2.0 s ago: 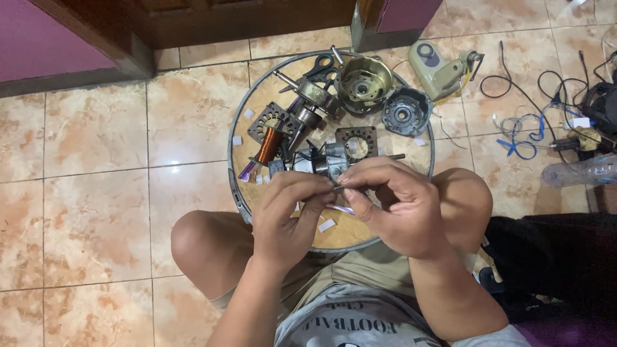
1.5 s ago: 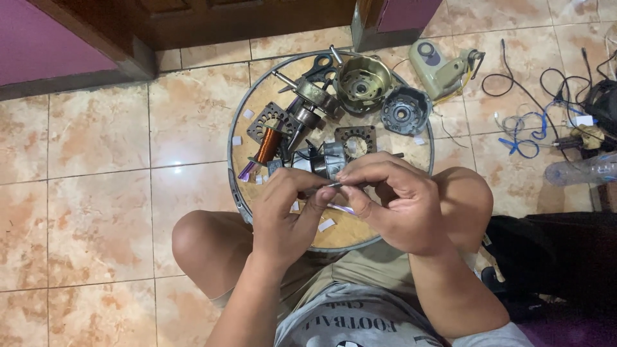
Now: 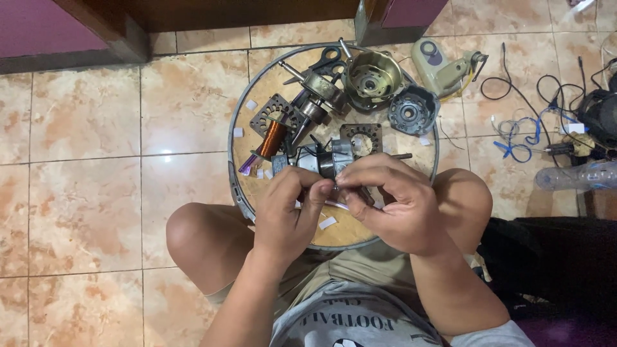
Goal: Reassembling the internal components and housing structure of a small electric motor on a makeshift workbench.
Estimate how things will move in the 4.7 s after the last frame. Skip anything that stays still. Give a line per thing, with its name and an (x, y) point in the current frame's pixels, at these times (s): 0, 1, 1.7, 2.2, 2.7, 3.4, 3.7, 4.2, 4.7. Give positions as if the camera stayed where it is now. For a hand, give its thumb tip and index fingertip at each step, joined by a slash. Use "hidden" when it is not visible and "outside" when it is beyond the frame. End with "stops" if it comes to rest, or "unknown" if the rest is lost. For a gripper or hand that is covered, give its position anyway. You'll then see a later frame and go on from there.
fan motor assembly with cream plastic gearbox: (319, 162) (319, 162) (319, 162) (319, 162) (319, 162) (319, 162) (319, 162) (310, 174) (309, 174)
thin metal bolt: (335, 187) (328, 184) (334, 193) (336, 199) (337, 199) (327, 207) (359, 211) hidden hidden
left hand: (328, 179)/(326, 187) (317, 168)/(319, 195) (332, 193)/(331, 185) (329, 199)/(333, 195) (326, 197)/(332, 206) (317, 218)/(321, 204) (345, 218)/(342, 206) (308, 219)/(295, 203) (291, 182)/(310, 187)
right hand: (341, 188)/(340, 182) (336, 188)/(333, 183) (347, 199)/(353, 191) (344, 201)/(348, 196) (344, 202)/(346, 197) (366, 223)/(366, 203) (359, 223)/(358, 211) (349, 161)/(339, 141) (333, 187)/(332, 142)

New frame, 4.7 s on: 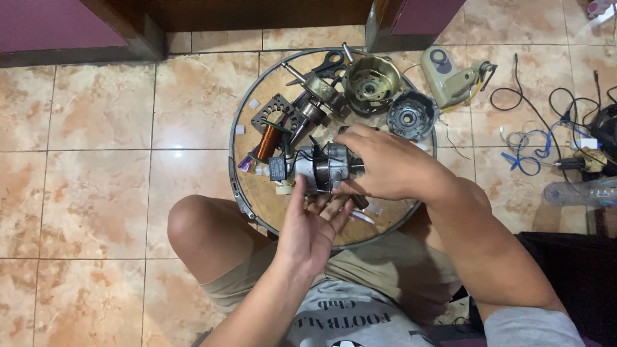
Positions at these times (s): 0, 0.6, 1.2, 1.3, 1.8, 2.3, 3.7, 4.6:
fan motor assembly with cream plastic gearbox: (313, 170) (311, 168) (301, 149) (303, 148) (300, 142) (308, 142) (304, 138) (314, 142)
left hand: (296, 177)/(315, 185) (320, 200)/(290, 175) (319, 186)/(267, 150) (323, 185)/(268, 146) (326, 173)/(282, 121) (333, 174)/(282, 119) (330, 172)/(286, 109) (336, 178)/(298, 112)
right hand: (337, 184)/(338, 140) (343, 211)/(351, 146) (320, 187)/(332, 139) (322, 186)/(335, 138) (332, 192)/(337, 136) (355, 171)/(367, 165) (342, 163)/(347, 151) (344, 170)/(349, 154)

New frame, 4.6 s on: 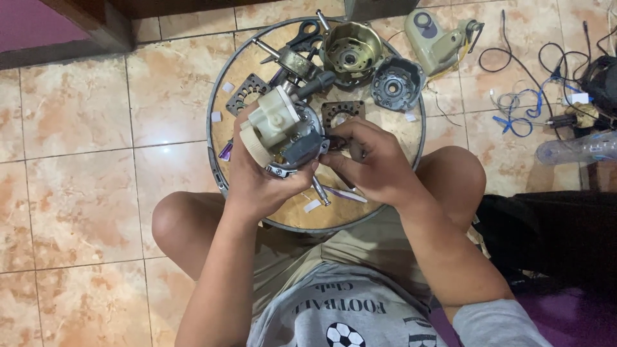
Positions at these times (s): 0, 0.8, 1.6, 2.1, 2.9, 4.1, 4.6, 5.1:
fan motor assembly with cream plastic gearbox: (283, 131) (280, 124) (282, 126) (282, 127) (246, 142) (255, 134) (259, 133) (270, 134)
thin metal bolt: hidden hidden hidden hidden hidden hidden (324, 130) (323, 111)
left hand: (313, 166)/(265, 100) (308, 162)/(264, 98) (306, 167)/(265, 99) (307, 167)/(266, 101) (283, 168)/(261, 159) (287, 172)/(260, 131) (296, 168)/(244, 107) (302, 171)/(253, 106)
right hand: (321, 157)/(325, 139) (321, 115)/(326, 96) (318, 110)/(326, 95) (323, 111)/(325, 101) (334, 120)/(316, 120) (290, 142)/(292, 126) (339, 134)/(330, 130) (323, 110)/(323, 104)

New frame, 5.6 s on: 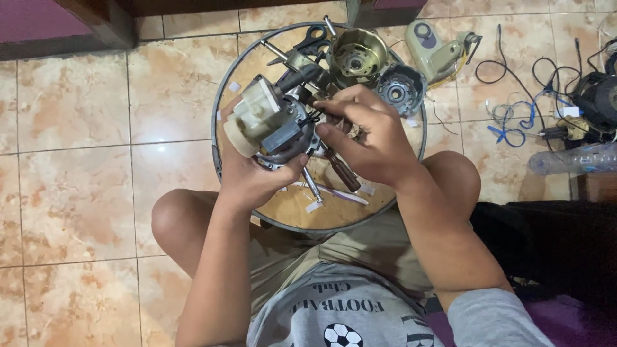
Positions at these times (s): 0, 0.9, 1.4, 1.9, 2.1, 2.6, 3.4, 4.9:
fan motor assembly with cream plastic gearbox: (270, 122) (282, 129) (278, 128) stops
left hand: (303, 156)/(249, 91) (315, 169)/(270, 99) (312, 167)/(266, 99) (312, 166)/(268, 98) (313, 166)/(268, 97) (314, 164)/(269, 94) (314, 160)/(269, 90) (317, 157)/(269, 94)
right hand: (316, 128)/(315, 108) (323, 117)/(317, 117) (332, 126)/(315, 118) (352, 122)/(354, 101) (334, 136)/(336, 127) (326, 131)/(324, 138) (329, 137)/(321, 142) (322, 142)/(321, 136)

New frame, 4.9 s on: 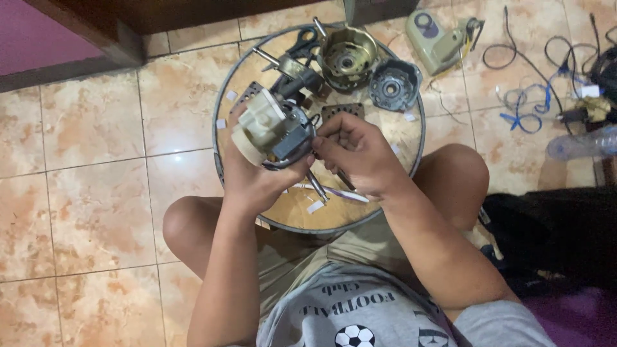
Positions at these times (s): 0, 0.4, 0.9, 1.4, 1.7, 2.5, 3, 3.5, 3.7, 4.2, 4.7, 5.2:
fan motor assembly with cream plastic gearbox: (273, 130) (272, 133) (284, 139) (293, 139) (286, 136) (287, 138) (277, 139) (281, 139) (273, 139) (266, 135) (268, 138) (259, 142)
thin metal bolt: hidden hidden hidden hidden hidden hidden (391, 108) (355, 163) (359, 160) (359, 160) (359, 160) hidden
left hand: (311, 160)/(260, 101) (309, 166)/(258, 98) (322, 172)/(267, 104) (319, 171)/(279, 105) (316, 170)/(274, 105) (318, 170)/(273, 103) (315, 169)/(266, 103) (319, 170)/(273, 106) (310, 169)/(270, 108) (312, 163)/(284, 138) (306, 165)/(272, 125) (305, 169)/(275, 138)
right hand: (318, 144)/(317, 139) (316, 145)/(320, 143) (326, 152)/(326, 150) (325, 153)/(328, 154) (323, 156)/(325, 152) (323, 155)/(325, 152) (393, 114)/(390, 102) (354, 165)/(348, 162) (368, 150)/(362, 144) (353, 155)/(347, 154) (354, 138)/(354, 140) (319, 132)/(320, 133)

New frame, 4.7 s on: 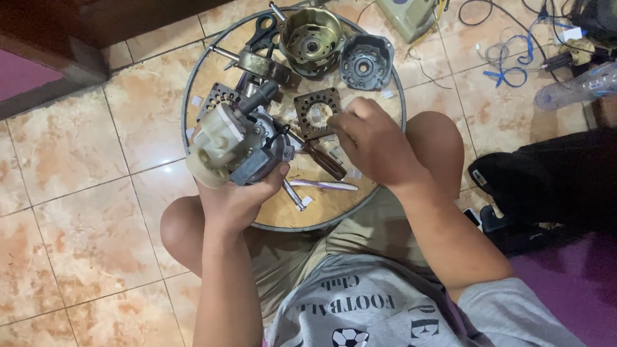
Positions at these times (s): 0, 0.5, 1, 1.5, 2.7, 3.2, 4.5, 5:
fan motor assembly with cream plastic gearbox: (239, 146) (232, 150) (232, 147) (234, 150) (232, 140) (233, 142) (222, 138) (225, 135)
left hand: (284, 168)/(241, 132) (285, 170)/(250, 143) (279, 173)/(244, 142) (288, 169)/(253, 142) (281, 162)/(246, 136) (284, 159)/(245, 130) (269, 151)/(242, 136) (270, 155)/(246, 136)
right hand: (334, 128)/(334, 130) (298, 126)/(300, 126) (292, 132)/(289, 122) (302, 127)/(302, 115) (297, 151)/(298, 137) (292, 157)/(293, 143) (282, 161)/(285, 146) (280, 162)/(285, 149)

